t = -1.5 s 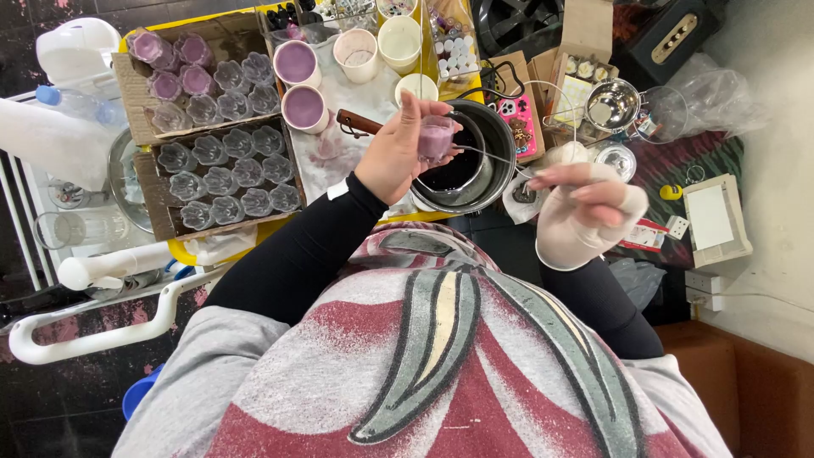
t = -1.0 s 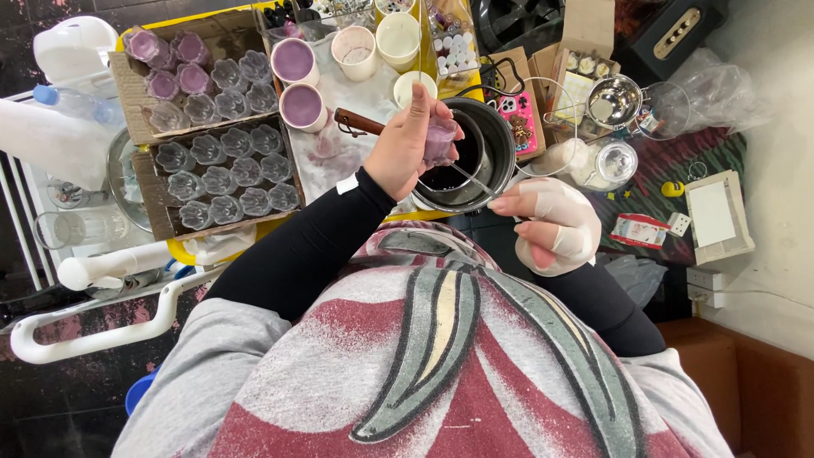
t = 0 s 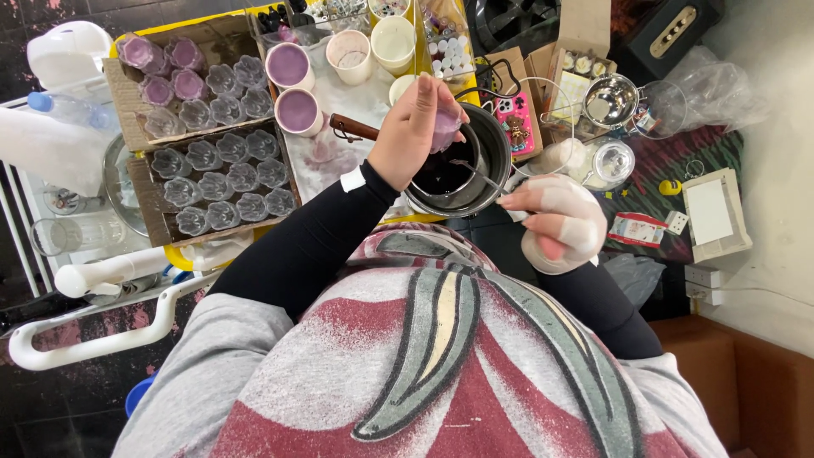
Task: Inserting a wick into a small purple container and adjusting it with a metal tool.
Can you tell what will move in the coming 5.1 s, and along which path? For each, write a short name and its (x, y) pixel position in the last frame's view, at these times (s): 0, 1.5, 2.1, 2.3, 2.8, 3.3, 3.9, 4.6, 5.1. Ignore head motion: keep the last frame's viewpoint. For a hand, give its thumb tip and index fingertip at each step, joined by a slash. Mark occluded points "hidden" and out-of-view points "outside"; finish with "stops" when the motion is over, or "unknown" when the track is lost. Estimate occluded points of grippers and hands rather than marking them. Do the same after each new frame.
long thin metal spoon: (499, 190) (494, 188) (501, 188) (495, 188) (493, 190) (491, 189) (483, 195) (492, 190) (494, 189)
left hand: (422, 80)/(450, 104) (434, 104)/(446, 114) (428, 99)/(445, 111) (434, 100)/(449, 115) (433, 104)/(448, 117) (433, 101)/(447, 116) (435, 102)/(447, 117) (430, 98)/(447, 120) (418, 92)/(447, 122)
right hand: (542, 256)/(528, 218) (529, 254)/(522, 218) (547, 259)/(534, 220) (530, 252)/(524, 219) (537, 258)/(522, 221) (532, 266)/(525, 224) (516, 267)/(510, 228) (525, 257)/(526, 225) (527, 252)/(526, 224)

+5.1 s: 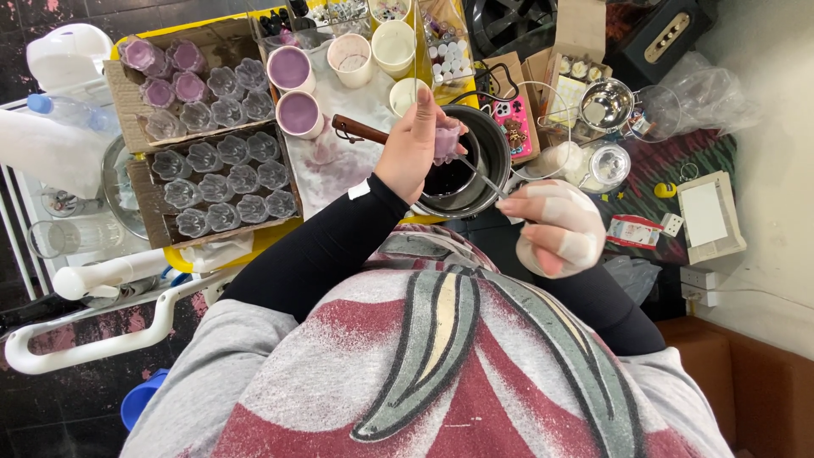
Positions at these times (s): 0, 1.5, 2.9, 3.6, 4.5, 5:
small fluted glass with purple wax: (444, 142) (440, 123) (449, 123) (441, 127) (445, 136) (444, 136)
long thin metal spoon: (495, 190) (541, 178) (498, 185) (497, 182) (487, 182) (486, 184)
left hand: (419, 93)/(447, 123) (416, 88)/(449, 101) (467, 116)/(467, 98) (455, 119)/(458, 106) (435, 104)/(452, 106) (433, 106)/(451, 107)
right hand: (528, 252)/(526, 225) (656, 209)/(618, 194) (526, 252)/(527, 218) (526, 247)/(531, 221) (521, 245)/(515, 213) (519, 245)/(514, 213)

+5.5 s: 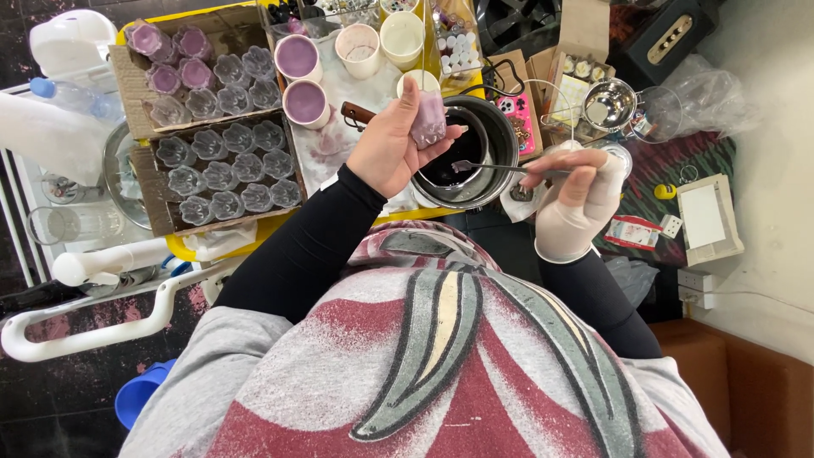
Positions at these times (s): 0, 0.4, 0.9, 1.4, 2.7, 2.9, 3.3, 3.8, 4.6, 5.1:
small fluted glass with purple wax: (427, 118) (435, 121) (440, 119) (429, 123) (402, 142) (396, 145) (392, 150) (391, 151) (415, 149) (428, 147)
long thin metal spoon: (515, 168) (520, 173) (511, 160) (485, 160) (511, 148) (522, 141) (517, 150) (526, 146) (511, 146) (510, 145)
left hand: (402, 80)/(437, 100) (422, 102)/(428, 77) (411, 87)/(451, 94) (398, 86)/(444, 85) (353, 95)/(412, 118) (346, 97)/(405, 120) (348, 104)/(402, 128) (353, 108)/(401, 133) (403, 100)/(423, 124) (418, 107)/(428, 122)
right hand: (586, 177)/(568, 164) (621, 237)/(581, 206) (568, 166)/(545, 164) (516, 142)/(501, 149) (579, 170)/(558, 161) (611, 158)/(587, 150) (586, 139)/(568, 139) (588, 135)/(571, 134) (625, 111)/(582, 125) (630, 107)/(585, 118)

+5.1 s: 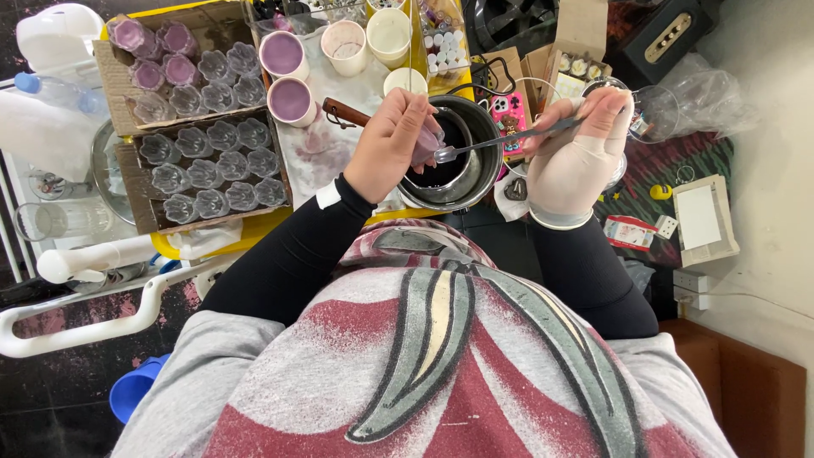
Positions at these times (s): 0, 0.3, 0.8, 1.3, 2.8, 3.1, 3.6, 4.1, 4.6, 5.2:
small fluted glass with purple wax: (426, 141) (430, 145) (423, 140) (427, 140) (407, 129) (417, 128) (446, 133) (445, 133) (443, 130) (430, 125)
long thin metal spoon: (509, 139) (511, 140) (518, 141) (514, 139) (537, 136) (540, 150) (516, 155) (511, 164) (502, 175) (538, 160)
left hand: (417, 100)/(427, 116) (432, 112)/(430, 120) (412, 101)/(422, 114) (423, 107)/(423, 117) (376, 104)/(413, 113) (394, 112)/(414, 109) (431, 115)/(437, 114) (432, 112)/(437, 111) (430, 109)/(435, 107) (411, 104)/(420, 97)
right hand: (629, 101)/(584, 112) (628, 100)/(583, 113) (640, 101)/(596, 116) (633, 100)/(589, 114) (644, 136)/(608, 135) (660, 168)/(614, 166) (601, 193)/(564, 176) (595, 209)/(559, 189) (563, 229)/(541, 206) (627, 211)/(593, 194)

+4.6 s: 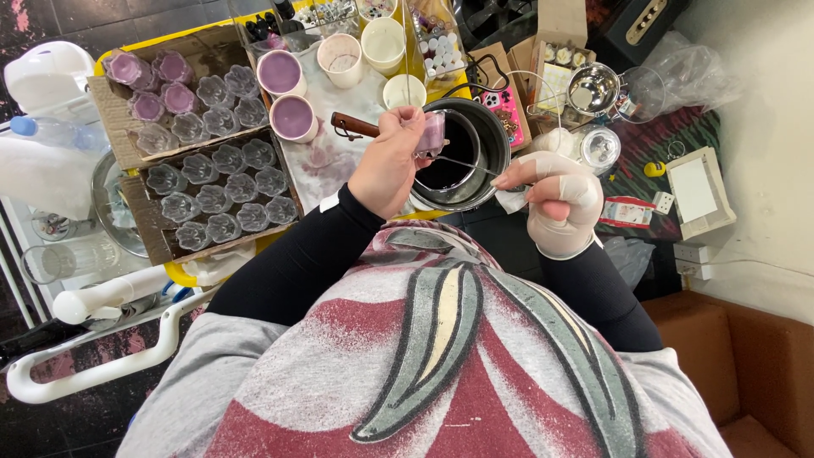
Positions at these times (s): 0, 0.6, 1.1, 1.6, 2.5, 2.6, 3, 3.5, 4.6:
small fluted glass with purple wax: (430, 134) (416, 130) (402, 125) (392, 125) (384, 170) (379, 170) (360, 171) (369, 171) (388, 163)
long thin metal spoon: (488, 172) (523, 154) (459, 189) (465, 186) (478, 146) (481, 142) (505, 125) (496, 143) (505, 141)
left hand: (414, 115)/(419, 111) (395, 112)/(403, 103) (376, 102)/(395, 98) (362, 102)/(382, 101) (367, 172)/(375, 136) (362, 178)/(366, 142) (327, 176)/(356, 148) (331, 155)/(368, 147) (350, 136)/(392, 145)
right hand: (553, 219)/(531, 199) (615, 196)/(581, 182) (471, 261)/(490, 237) (476, 265)/(492, 236) (505, 124)/(492, 137) (510, 123)/(496, 130) (583, 103)/(562, 102) (561, 117)/(545, 115) (592, 122)/(559, 124)

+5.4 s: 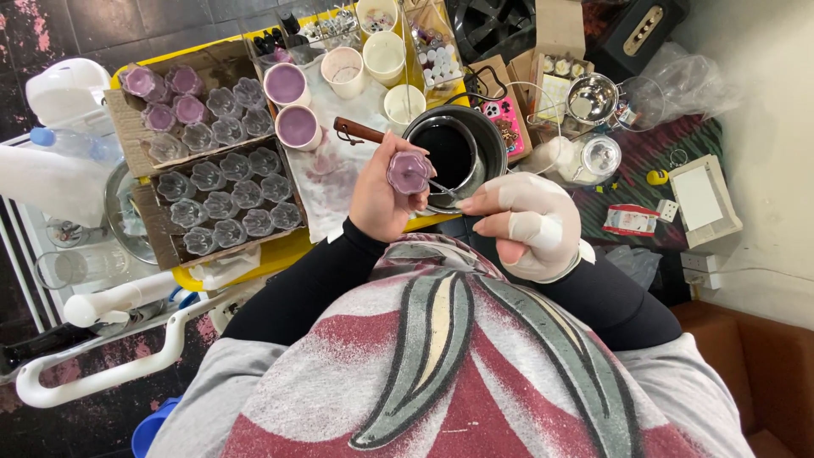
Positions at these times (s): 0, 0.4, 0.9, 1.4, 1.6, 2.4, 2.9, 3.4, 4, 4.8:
small fluted glass with purple wax: (408, 172) (400, 179) (383, 193) (369, 193) (380, 192) (406, 196) (409, 198) (407, 198) (404, 198) (416, 199)
long thin metal spoon: (455, 195) (438, 211) (413, 202) (421, 199) (430, 200) (423, 200) (416, 209) (427, 204) (440, 198) (455, 190)
left hand: (385, 135)/(417, 154) (371, 146)/(401, 155) (355, 158)/(382, 170) (348, 160)/(369, 172) (363, 161)/(381, 172) (387, 168)/(402, 177) (386, 169)/(405, 177) (391, 178)/(409, 183) (386, 170)/(407, 184) (420, 187)/(422, 183)
right hand: (494, 265)/(484, 227) (447, 289)/(454, 246) (426, 241)/(433, 215) (470, 234)/(458, 214) (481, 237)/(467, 218) (412, 224)/(427, 204) (427, 223)/(419, 219) (425, 228)/(404, 221) (465, 195)/(473, 197) (478, 173)/(487, 171)

